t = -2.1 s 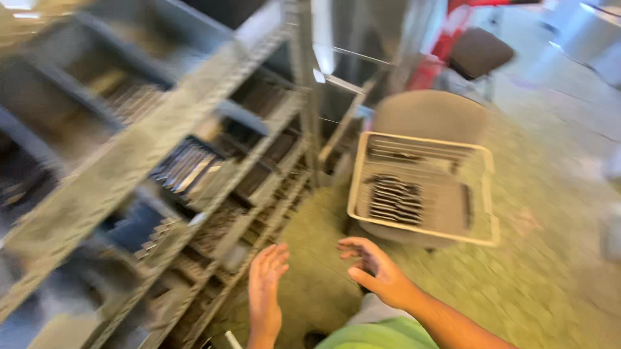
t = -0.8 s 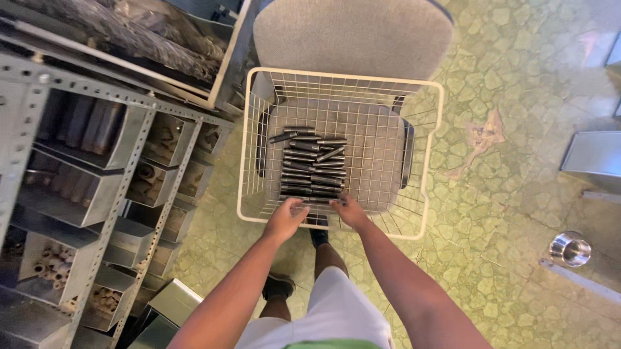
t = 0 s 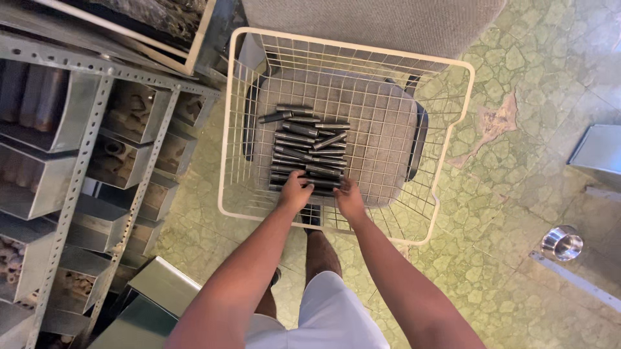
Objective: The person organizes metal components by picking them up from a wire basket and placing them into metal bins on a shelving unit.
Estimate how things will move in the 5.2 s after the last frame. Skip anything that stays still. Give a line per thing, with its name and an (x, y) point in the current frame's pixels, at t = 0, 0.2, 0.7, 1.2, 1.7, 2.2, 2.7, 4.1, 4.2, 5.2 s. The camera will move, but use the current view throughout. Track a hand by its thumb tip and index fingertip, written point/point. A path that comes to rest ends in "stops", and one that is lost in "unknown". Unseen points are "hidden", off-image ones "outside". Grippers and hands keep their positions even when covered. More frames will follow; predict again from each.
black threaded pipe nipple: (323, 188) (320, 188) (236, 259) outside outside hidden hidden hidden hidden hidden
left hand: (315, 185)/(302, 174) (309, 194)/(299, 184) (216, 274)/(201, 280) outside outside outside outside outside outside outside
right hand: (334, 188)/(343, 178) (336, 192)/(341, 184) (261, 251)/(254, 236) outside outside unknown

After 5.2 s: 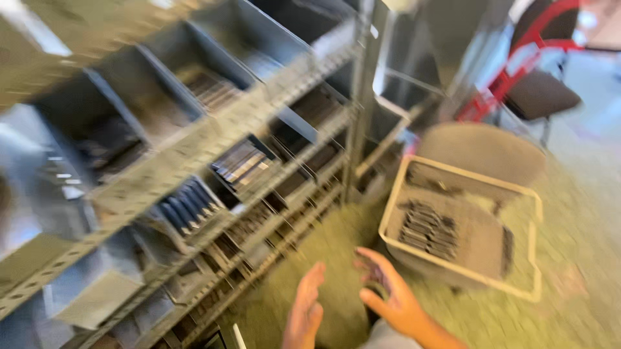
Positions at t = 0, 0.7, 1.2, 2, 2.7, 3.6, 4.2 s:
black threaded pipe nipple: hidden (433, 256) (433, 256) (435, 255) (410, 246) (280, 277) (172, 239)
left hand: (319, 306)/(321, 270) (413, 236)/(404, 241) (440, 216)/(432, 231) (433, 248)/(421, 244) (399, 246)/(389, 244) (261, 289)/(259, 280) (156, 271)/(146, 250)
right hand: (362, 293)/(360, 253) (434, 258)/(427, 253) (443, 247)/(443, 251) (450, 257)/(451, 257) (428, 243)/(427, 237) (293, 270)/(291, 262) (204, 235)/(191, 222)

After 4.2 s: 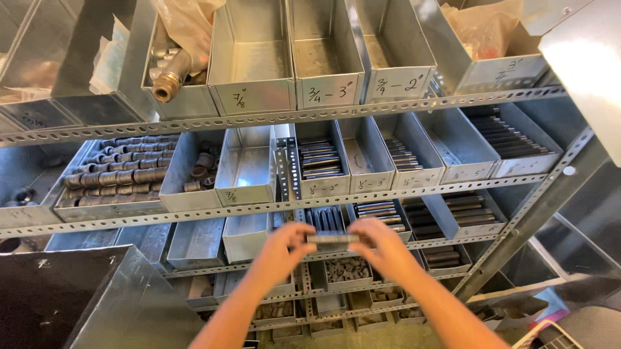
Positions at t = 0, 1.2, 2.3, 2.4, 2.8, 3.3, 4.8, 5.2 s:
black threaded pipe nipple: (332, 238) (316, 165) (319, 164) (319, 164) hidden hidden hidden hidden
right hand: (350, 251)/(347, 236) (330, 170)/(330, 160) (353, 209)/(353, 191) (367, 238)/(365, 213) (398, 330)/(386, 297) outside outside outside

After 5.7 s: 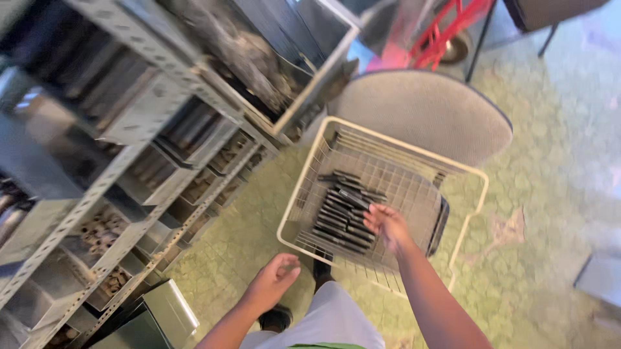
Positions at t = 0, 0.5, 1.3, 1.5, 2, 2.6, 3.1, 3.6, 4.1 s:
black threaded pipe nipple: (356, 200) (199, 262) outside outside outside outside outside hidden hidden
left hand: (298, 269)/(298, 262) (127, 332)/(128, 301) outside outside outside outside outside outside outside/(188, 331)
right hand: (371, 210)/(372, 206) (228, 265)/(223, 252) outside outside outside outside outside outside outside

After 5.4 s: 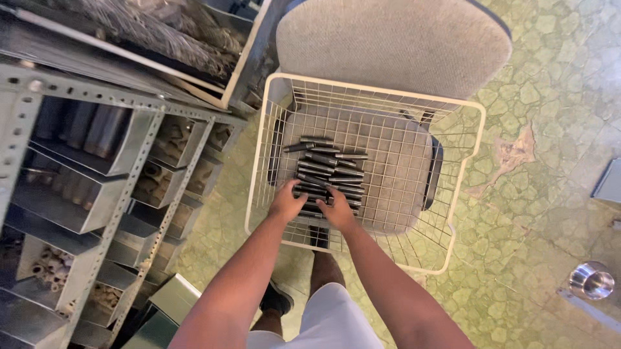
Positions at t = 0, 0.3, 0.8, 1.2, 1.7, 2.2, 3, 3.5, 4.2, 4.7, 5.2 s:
black threaded pipe nipple: (311, 190) (316, 185) (318, 187) (298, 235) outside outside outside outside outside hidden hidden
left hand: (307, 193)/(299, 182) (315, 187)/(304, 172) (308, 190)/(300, 178) (284, 241)/(276, 231) outside outside outside outside outside unknown
right hand: (317, 198)/(329, 186) (318, 193)/(329, 182) (335, 194)/(342, 182) (319, 228)/(319, 218) outside/(149, 337) outside outside outside outside outside outside

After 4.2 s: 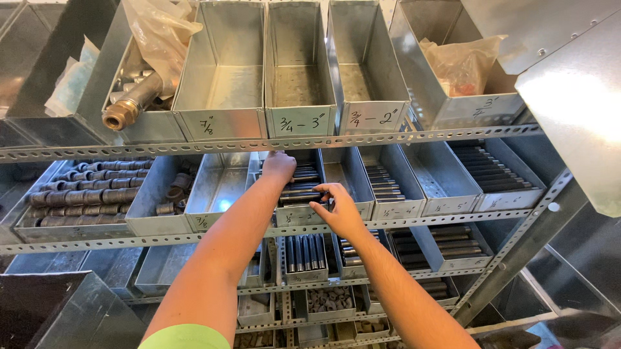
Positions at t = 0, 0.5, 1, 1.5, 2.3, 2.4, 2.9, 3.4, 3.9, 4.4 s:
left hand: (292, 179)/(290, 168) (290, 191)/(283, 180) (268, 312)/(275, 299) outside/(352, 338) outside outside outside outside outside outside
right hand: (312, 205)/(316, 190) (323, 221)/(329, 203) (364, 317)/(362, 294) outside outside outside outside outside outside outside

